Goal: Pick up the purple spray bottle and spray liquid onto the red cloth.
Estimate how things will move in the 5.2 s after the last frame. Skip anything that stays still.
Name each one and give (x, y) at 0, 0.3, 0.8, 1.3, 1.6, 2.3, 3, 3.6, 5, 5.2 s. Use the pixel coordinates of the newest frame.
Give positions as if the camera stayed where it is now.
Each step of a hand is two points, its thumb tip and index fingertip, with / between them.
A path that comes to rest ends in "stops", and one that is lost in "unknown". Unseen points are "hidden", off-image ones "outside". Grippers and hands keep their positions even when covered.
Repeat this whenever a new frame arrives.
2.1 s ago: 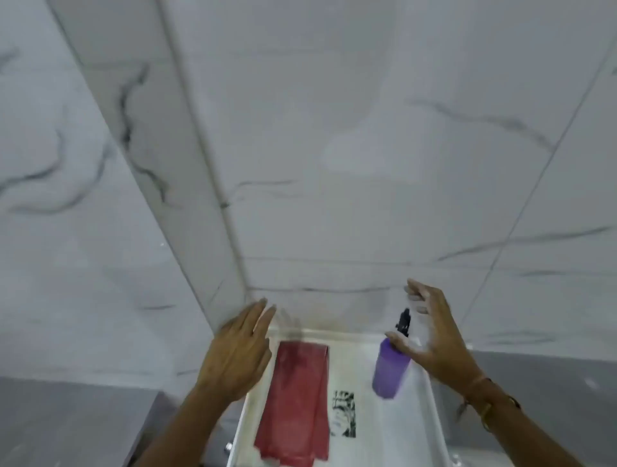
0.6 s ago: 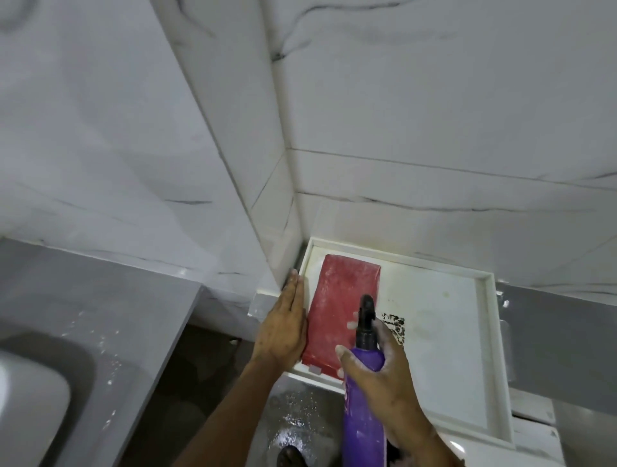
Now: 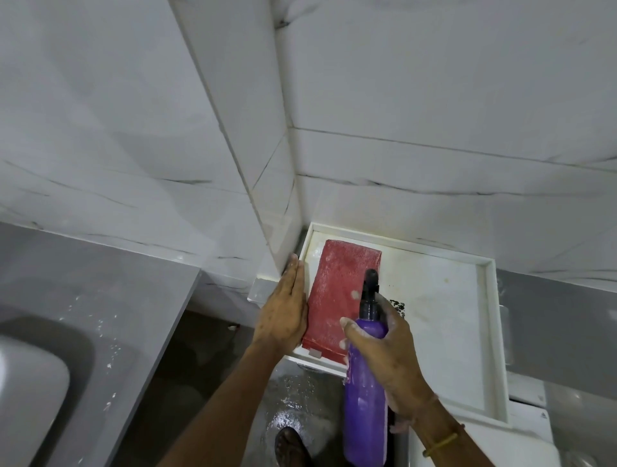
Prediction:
purple spray bottle: (366, 376) (363, 380) (351, 378) (351, 376) (351, 383) (351, 379) (349, 378) (355, 359) (456, 281) (455, 283)
left hand: (314, 297)/(300, 260) (313, 295)/(299, 260) (314, 297)/(299, 260) (320, 299)/(300, 260) (323, 305)/(299, 262) (317, 299)/(299, 261) (321, 307)/(297, 260) (322, 305)/(299, 261) (334, 254)/(322, 259) (343, 250)/(334, 259)
right hand: (337, 318)/(353, 299) (330, 321)/(341, 302) (318, 317)/(329, 301) (319, 313)/(326, 301) (314, 319)/(321, 309) (315, 314)/(322, 309) (316, 310)/(322, 308) (317, 292)/(325, 295) (472, 244)/(509, 215) (454, 260)/(495, 235)

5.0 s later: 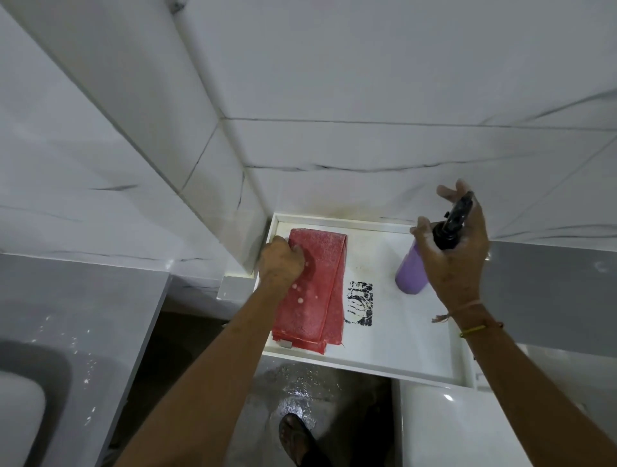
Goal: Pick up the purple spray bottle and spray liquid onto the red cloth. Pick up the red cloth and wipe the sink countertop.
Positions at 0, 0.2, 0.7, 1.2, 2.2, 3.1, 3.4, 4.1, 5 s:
red cloth: (312, 290) (313, 289) (319, 283) (117, 422) (57, 293) (110, 305) (112, 350) (102, 370) (76, 440)
left hand: (297, 244)/(288, 249) (307, 238)/(300, 248) (309, 250)/(308, 243) (122, 342)/(126, 323) outside outside outside outside (110, 388)/(46, 422)
right hand: (420, 218)/(456, 184) (407, 236)/(446, 206) (386, 318)/(419, 282) (128, 357)/(126, 343) (29, 321)/(25, 292) (91, 337)/(83, 315) (78, 399)/(55, 368) (66, 405)/(81, 360) outside

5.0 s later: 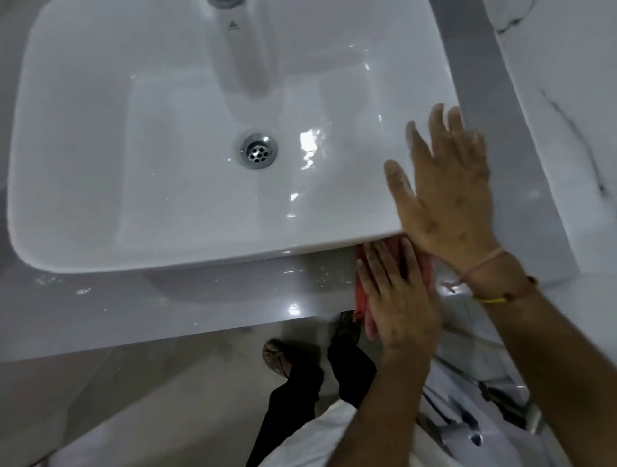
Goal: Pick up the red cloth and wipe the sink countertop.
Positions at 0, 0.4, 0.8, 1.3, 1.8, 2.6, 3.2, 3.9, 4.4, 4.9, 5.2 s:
red cloth: (390, 286) (186, 310) (178, 316) (27, 304) (4, 278) (58, 289) (61, 309) (26, 279) (66, 281) (22, 289) outside
left hand: (433, 281)/(390, 238) (209, 307)/(181, 284) (204, 313)/(174, 286) (30, 265)/outside (1, 245)/outside (85, 265)/(81, 235) (77, 296)/(77, 267) (39, 244)/(16, 228) (43, 223)/(8, 241) (4, 251)/(11, 248) outside
right hand: (391, 160)/(415, 119) (362, 170)/(381, 137) (98, 278)/(38, 213) (109, 286)/(62, 218) (110, 280)/(70, 220) (114, 282)/(73, 218) (109, 277)/(71, 214) (104, 279)/(66, 215) (38, 315)/(88, 281) (20, 313)/(51, 302) (20, 315)/(21, 291)

